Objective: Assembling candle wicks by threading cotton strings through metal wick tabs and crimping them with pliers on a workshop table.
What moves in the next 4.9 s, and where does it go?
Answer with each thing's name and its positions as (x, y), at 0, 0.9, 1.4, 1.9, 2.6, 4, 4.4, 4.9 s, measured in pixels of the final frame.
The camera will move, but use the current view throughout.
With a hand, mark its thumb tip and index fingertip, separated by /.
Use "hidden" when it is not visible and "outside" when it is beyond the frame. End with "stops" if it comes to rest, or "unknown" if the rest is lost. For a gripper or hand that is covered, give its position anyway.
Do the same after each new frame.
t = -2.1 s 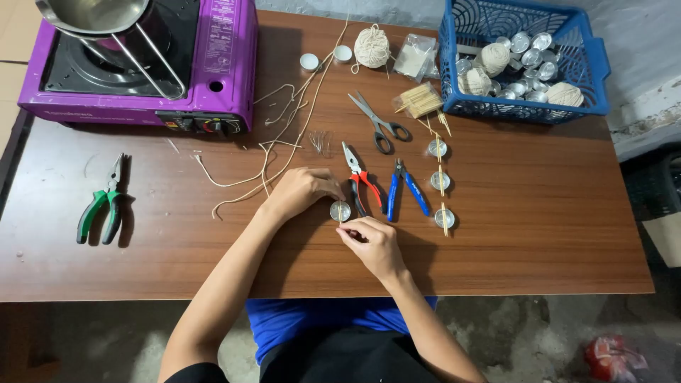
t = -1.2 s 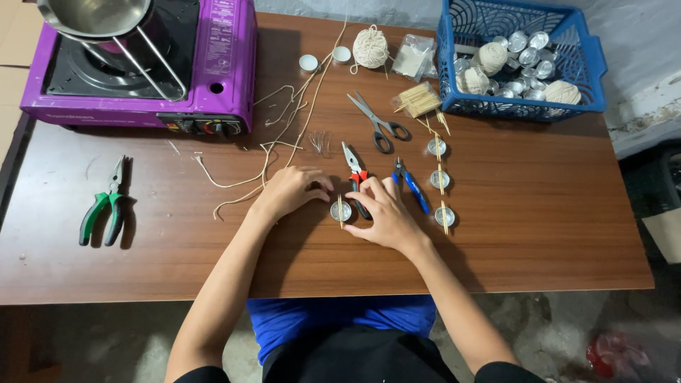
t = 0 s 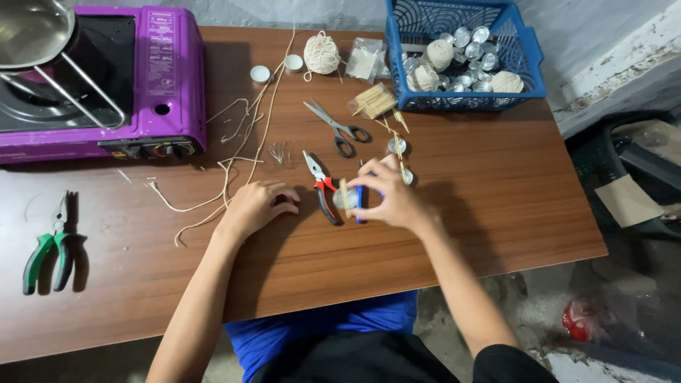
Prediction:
metal tealight cup with wooden wick holder: (345, 198) (421, 145) stops
empty metal tealight cup: hidden hidden hidden hidden hidden (327, 203) (322, 194) (355, 166)
left hand: (298, 211)/(294, 201) (307, 202)/(302, 193) (321, 192)/(328, 192) (533, 213)/(528, 197) (329, 179)/(322, 168) (316, 208)/(316, 182) (327, 217)/(322, 183) (333, 203)/(326, 188)
right hand: (351, 213)/(351, 189) (425, 159)/(424, 139) (426, 161)/(426, 135) (439, 156)/(435, 129) (450, 75)/(448, 71) (328, 195)/(324, 193) (326, 186)/(322, 183) (353, 175)/(352, 149)

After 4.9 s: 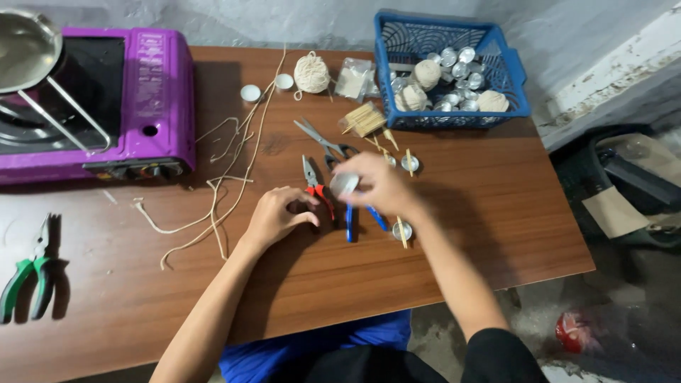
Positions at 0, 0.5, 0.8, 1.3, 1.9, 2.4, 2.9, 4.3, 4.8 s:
empty metal tealight cup: (344, 184) (450, 57) hidden hidden hidden hidden hidden hidden hidden
empty metal tealight cup: hidden hidden hidden (440, 62) (326, 225) (306, 236) stops
thin bent wire: hidden hidden hidden hidden hidden hidden (279, 132) (285, 150) (287, 151)
left hand: (322, 220)/(316, 205) (318, 210)/(311, 194) (319, 209)/(312, 194) (316, 226)/(299, 202) (316, 223)/(309, 198) (268, 155)/(254, 138) (280, 149)/(279, 144) (286, 168)/(283, 163) (289, 169)/(285, 165)
right hand: (342, 193)/(340, 167) (451, 86)/(446, 80) (440, 89)/(443, 78) (431, 78)/(447, 59) (323, 239)/(321, 212) (305, 249)/(304, 207) (317, 179)/(317, 153) (337, 217)/(364, 198) (347, 228)/(363, 202)

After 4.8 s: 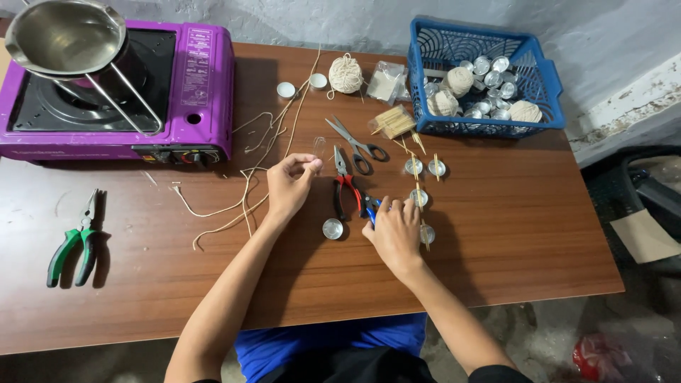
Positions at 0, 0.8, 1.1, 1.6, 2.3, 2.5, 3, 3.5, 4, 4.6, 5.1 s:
blue-handled wire cutters: (375, 214) (376, 207) (356, 198) (358, 197) (358, 199) (359, 199) (362, 201) (359, 204) (375, 215) (381, 216) (375, 217)
thin bent wire: (320, 145) (326, 148) (332, 155) (332, 154) (333, 156) (333, 156) (329, 153) (320, 148) (311, 145) (322, 157) (314, 168)
left hand: (321, 162)/(317, 158) (327, 168)/(324, 163) (332, 172)/(328, 166) (333, 172)/(329, 165) (334, 174)/(332, 166) (336, 174)/(333, 167) (335, 169)/(333, 167) (333, 164)/(329, 162) (318, 159)/(316, 157) (322, 169)/(317, 167) (311, 172)/(301, 164)
right hand: (371, 224)/(389, 201) (380, 222)/(374, 210) (350, 205)/(353, 194) (353, 198)/(354, 193) (354, 200)/(354, 196) (354, 201)/(354, 197) (358, 201)/(356, 201) (357, 207)/(353, 210) (369, 220)/(376, 211) (377, 223)/(386, 212) (370, 224)/(377, 213)

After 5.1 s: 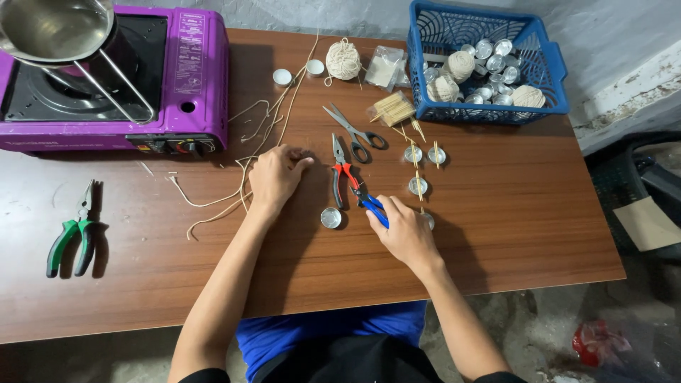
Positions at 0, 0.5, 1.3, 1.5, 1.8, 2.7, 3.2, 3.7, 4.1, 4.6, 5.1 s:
blue-handled wire cutters: (373, 206) (361, 217) (379, 198) (375, 201) (368, 205) stops
thin bent wire: (312, 157) (348, 187) (312, 159) (316, 162) (320, 167) (316, 160) (318, 161) (318, 160) (318, 160) (318, 158) (333, 161)
pair of wooden toothpicks: hidden hidden hidden hidden hidden hidden hidden hidden hidden (364, 109) (346, 153)
left hand: (309, 161)/(298, 154) (347, 187)/(350, 181) (310, 154)/(310, 156) (313, 155)/(314, 153) (317, 164)/(319, 159) (315, 157)/(316, 154) (316, 158)/(317, 155) (316, 157)/(317, 154) (317, 158)/(317, 155) (316, 156)/(316, 153) (332, 165)/(332, 161)
right hand: (368, 213)/(376, 202) (359, 224)/(364, 208) (370, 211)/(392, 192) (365, 213)/(388, 194) (360, 215)/(382, 193) (377, 113)/(379, 115) (370, 111)/(375, 111) (374, 111)/(375, 111) (370, 112)/(375, 118) (370, 110)/(373, 112) (336, 153)/(338, 149)

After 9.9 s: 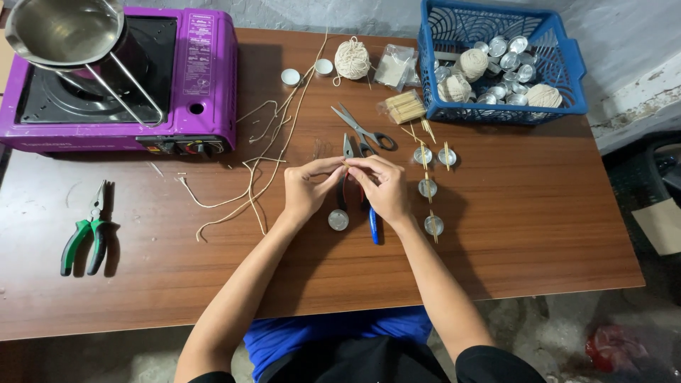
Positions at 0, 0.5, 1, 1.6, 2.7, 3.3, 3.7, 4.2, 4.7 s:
left hand: (347, 169)/(348, 158) (349, 168)/(348, 160) (348, 168)/(345, 158) (347, 167)/(345, 156) (345, 165)/(342, 163) (341, 171)/(336, 171) stops

